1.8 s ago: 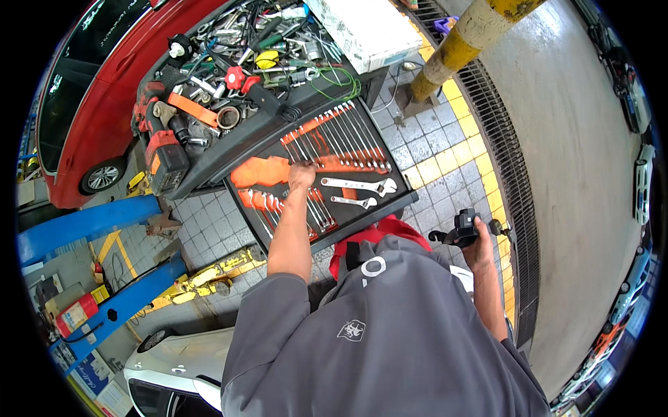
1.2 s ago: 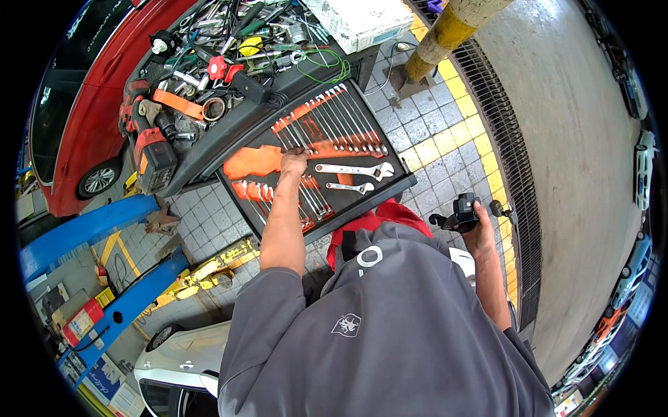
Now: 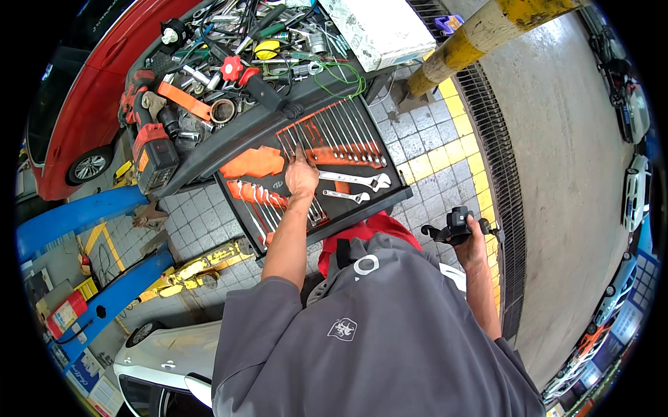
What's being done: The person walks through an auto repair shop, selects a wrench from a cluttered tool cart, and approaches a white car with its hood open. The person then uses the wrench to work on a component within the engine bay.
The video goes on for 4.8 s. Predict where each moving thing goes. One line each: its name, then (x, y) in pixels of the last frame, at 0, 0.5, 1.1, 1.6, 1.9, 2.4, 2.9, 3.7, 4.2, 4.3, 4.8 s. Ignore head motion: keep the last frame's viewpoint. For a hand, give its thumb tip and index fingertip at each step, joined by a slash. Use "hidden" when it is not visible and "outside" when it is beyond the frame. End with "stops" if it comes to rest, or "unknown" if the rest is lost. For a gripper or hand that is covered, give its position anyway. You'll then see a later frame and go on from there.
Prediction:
black work light: (455, 227) (457, 230) (455, 228) (453, 227) (453, 229) (430, 211) (419, 203) (423, 200) (424, 200) (427, 201) (441, 206)
silver combination wrench: (297, 139) (297, 139) (297, 139) (296, 140) (305, 147) (396, 181) (419, 184) (429, 173) (431, 174) (435, 176) (453, 184)
black bar tool with red knob: (243, 76) (243, 76) (243, 76) (243, 76) (243, 76) (243, 76) (243, 76) (229, 81) (202, 85) stops
left hand: (308, 160)/(296, 144) (313, 159)/(296, 138) (303, 157)/(293, 148) (307, 155)/(296, 152) (309, 168)/(311, 167) (384, 209)/(384, 202) (394, 219)/(395, 211) (250, 118)/(277, 122) (229, 134)/(245, 119) (252, 129)/(256, 114) (338, 129)/(344, 128)
right hand: (471, 215)/(457, 215) (472, 220)/(459, 218) (471, 217)/(458, 217) (469, 215)/(456, 215) (468, 217)/(455, 216) (446, 205)/(428, 197) (438, 198)/(418, 190) (441, 194)/(423, 189) (442, 194)/(423, 189) unknown

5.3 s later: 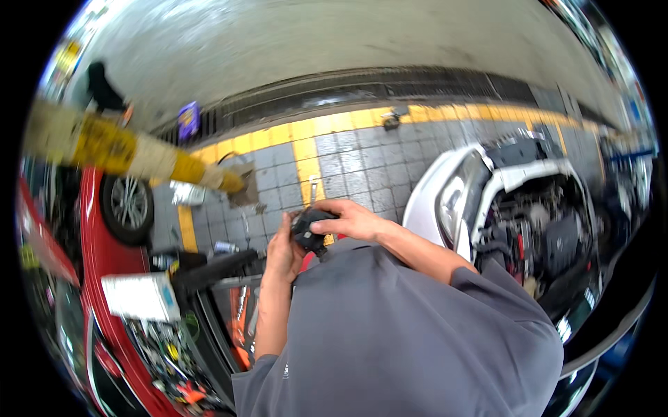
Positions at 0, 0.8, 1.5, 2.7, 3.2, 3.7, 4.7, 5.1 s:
black work light: (310, 229) (474, 180) (481, 207) (502, 201) (495, 201) (499, 196) (505, 199) (514, 199)
silver combination wrench: (313, 196) (436, 104) (506, 136) (513, 195) (507, 195) (511, 199) hidden hidden
left hand: (285, 215)/(307, 213) (426, 105)/(433, 102) (505, 134)/(499, 137) (515, 180)/(512, 190) (513, 181)/(508, 192) (511, 186)/(511, 195) stops
right hand: (315, 226)/(310, 213) (485, 178)/(473, 178) (492, 211)/(479, 212) (504, 196)/(498, 213) (498, 195)/(491, 212) (500, 187)/(498, 206) (502, 193)/(507, 207) (511, 193)/(518, 210)

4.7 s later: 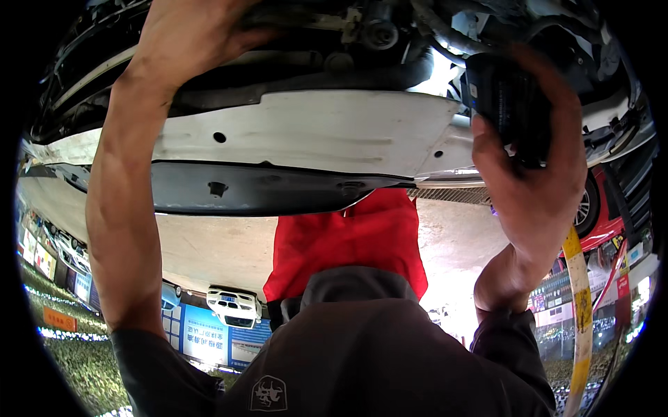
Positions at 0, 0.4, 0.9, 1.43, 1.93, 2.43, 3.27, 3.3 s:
black work light: (508, 104) (478, 77) (496, 81) (503, 90) (513, 97) (527, 118) (523, 112) (518, 111)
left hand: (270, 32)/outside (284, 29)/(263, 1) (278, 27)/outside (273, 29)/outside (270, 34)/outside (270, 36)/(268, 4) (290, 36)/(301, 7) (291, 36)/(301, 7)
right hand: (488, 124)/(516, 57) (468, 120)/(521, 13) (476, 129)/(542, 14) (490, 140)/(557, 38) (484, 137)/(552, 56) (488, 150)/(564, 89) (511, 102)/(533, 110) (510, 100)/(530, 111)

